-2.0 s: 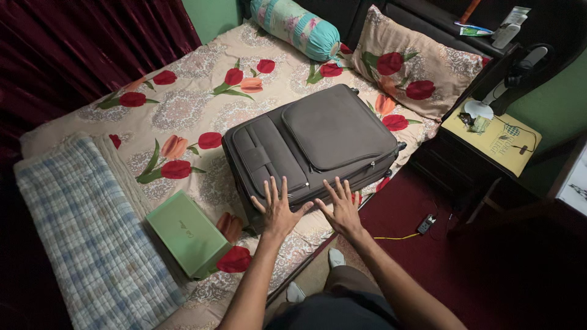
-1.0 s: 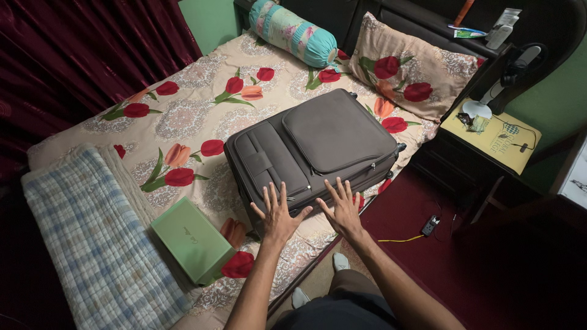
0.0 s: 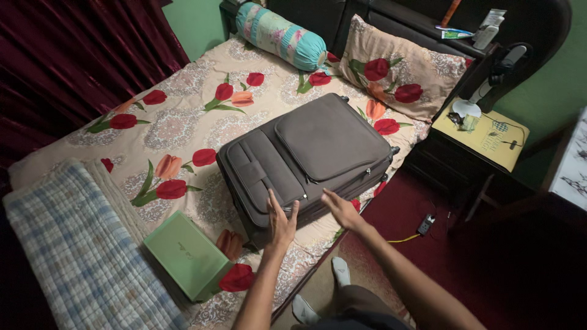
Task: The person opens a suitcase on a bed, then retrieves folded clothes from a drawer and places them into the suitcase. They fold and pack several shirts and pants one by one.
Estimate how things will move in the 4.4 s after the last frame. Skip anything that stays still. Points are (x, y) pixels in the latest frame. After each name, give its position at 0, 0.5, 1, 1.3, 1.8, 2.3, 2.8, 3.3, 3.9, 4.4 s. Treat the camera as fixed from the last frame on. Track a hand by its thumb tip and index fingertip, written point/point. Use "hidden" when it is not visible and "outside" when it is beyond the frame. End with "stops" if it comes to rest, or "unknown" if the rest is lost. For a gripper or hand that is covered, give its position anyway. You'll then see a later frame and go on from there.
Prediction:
gray wheeled suitcase: (305, 159) (305, 159) (305, 159) (305, 159) (305, 159) (305, 159) (317, 163) (318, 164) (319, 158) (318, 155)
left hand: (298, 202)/(267, 188) (294, 201)/(269, 192) (319, 190)/(296, 166) (329, 169)/(309, 147) (339, 144)/(319, 127) (340, 183)/(330, 169) (336, 179)/(315, 182) (343, 199)/(320, 183) (352, 193)/(342, 172) (351, 188)/(346, 157)
right hand: (323, 198)/(327, 189) (327, 195)/(331, 185) (335, 180)/(340, 159) (341, 158)/(344, 139) (349, 132)/(350, 115) (370, 158)/(368, 147) (383, 162)/(381, 172) (381, 183)/(385, 190) (369, 189)/(373, 195) (381, 171)/(382, 178)

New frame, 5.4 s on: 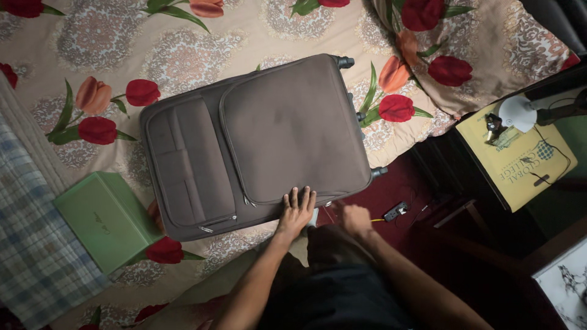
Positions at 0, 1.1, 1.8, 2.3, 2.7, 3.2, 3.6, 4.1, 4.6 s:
gray wheeled suitcase: (256, 147) (249, 136) (248, 137) (250, 141) (246, 146) (239, 142) (245, 144) (241, 157) (243, 162)
left hand: (304, 209)/(311, 192) (292, 142)/(285, 131) (227, 74)/(213, 79) (221, 85)/(205, 89) (216, 88)/(203, 99) (232, 145)/(225, 153) (269, 213)/(261, 220) (271, 227)/(271, 233) (270, 236)/(267, 236)
right hand: (336, 215)/(338, 207) (362, 188)/(364, 193) (346, 208)/(348, 211) (357, 202)/(369, 205) (351, 216)/(355, 206) (284, 235)/(287, 235) (270, 232)/(275, 228) (269, 239)/(276, 235) (282, 220)/(282, 230)

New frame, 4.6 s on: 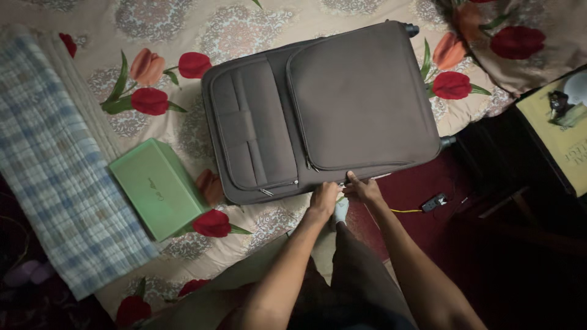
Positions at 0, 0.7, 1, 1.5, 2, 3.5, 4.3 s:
gray wheeled suitcase: (320, 113) (324, 115) (314, 110) (305, 104) (309, 106) (295, 102) (298, 101)
left hand: (342, 189)/(337, 190) (283, 207)/(282, 211) (234, 211)/(234, 205) (203, 191)/(208, 189) (210, 201)/(209, 197) (215, 188)/(215, 184) (193, 111)/(197, 104)
right hand: (353, 174)/(350, 185) (356, 176)/(353, 186) (352, 175)/(349, 184) (346, 171)/(342, 182) (346, 172)/(340, 181) (328, 157)/(324, 158) (329, 160)/(328, 160)

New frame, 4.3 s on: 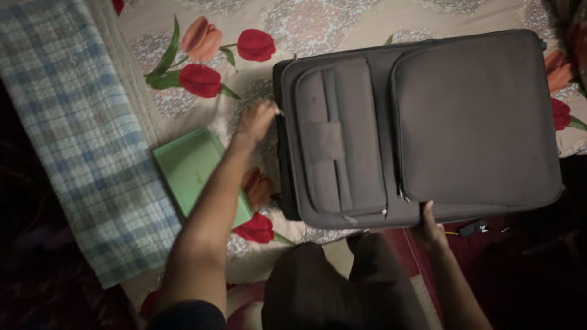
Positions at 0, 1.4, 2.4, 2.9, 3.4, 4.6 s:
gray wheeled suitcase: (417, 131) (419, 128) (415, 118) (408, 116) stops
left hand: (268, 115)/(275, 106) (300, 57)/(293, 56) (285, 88)/(272, 112) (270, 136)/(276, 141) (300, 170)/(304, 170) (282, 175)/(291, 173)
right hand: (430, 202)/(419, 195) (425, 207)/(404, 202) (334, 173)/(338, 124) (322, 225)/(307, 202) (332, 186)/(329, 166) (306, 38)/(319, 48)

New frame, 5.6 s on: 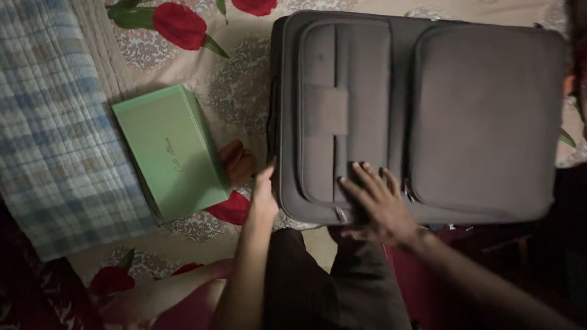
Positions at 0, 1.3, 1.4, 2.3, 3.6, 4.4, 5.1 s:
gray wheeled suitcase: (417, 119) (424, 158) (426, 160) (440, 153) (463, 161) (484, 166) (413, 142)
left hand: (274, 160)/(287, 158) (307, 222)/(300, 211) (311, 223)/(305, 211) (308, 219)/(288, 211) (494, 243)/(517, 223) (486, 234)/(518, 214) (448, 117)/(447, 82)
right hand: (349, 230)/(347, 178) (546, 221)/(543, 214) (551, 213)/(541, 215) (562, 215)/(538, 213) (492, 228)/(493, 222) (541, 230)/(534, 215) (533, 222)/(485, 214)

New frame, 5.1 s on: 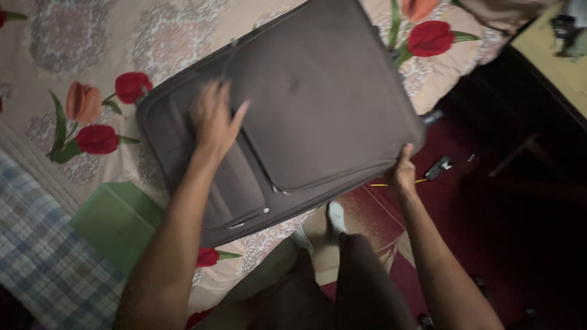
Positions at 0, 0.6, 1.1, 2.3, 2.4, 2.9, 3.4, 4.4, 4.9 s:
gray wheeled suitcase: (283, 126) (274, 126) (282, 123) (207, 151) (209, 150) (242, 130) (251, 125) (244, 118) (238, 115)
left hand: (245, 108)/(225, 85) outside (227, 123)/(207, 107) outside outside (178, 226)/(152, 219) (193, 233)/(180, 225) (178, 225)/(161, 212) (184, 219)/(163, 214)
right hand: (411, 145)/(386, 155) (395, 166)/(371, 171) (416, 161)/(392, 166) outside outside (340, 165)/(345, 153) (378, 147)/(396, 129) (386, 149)/(388, 130) (376, 158)/(380, 138)

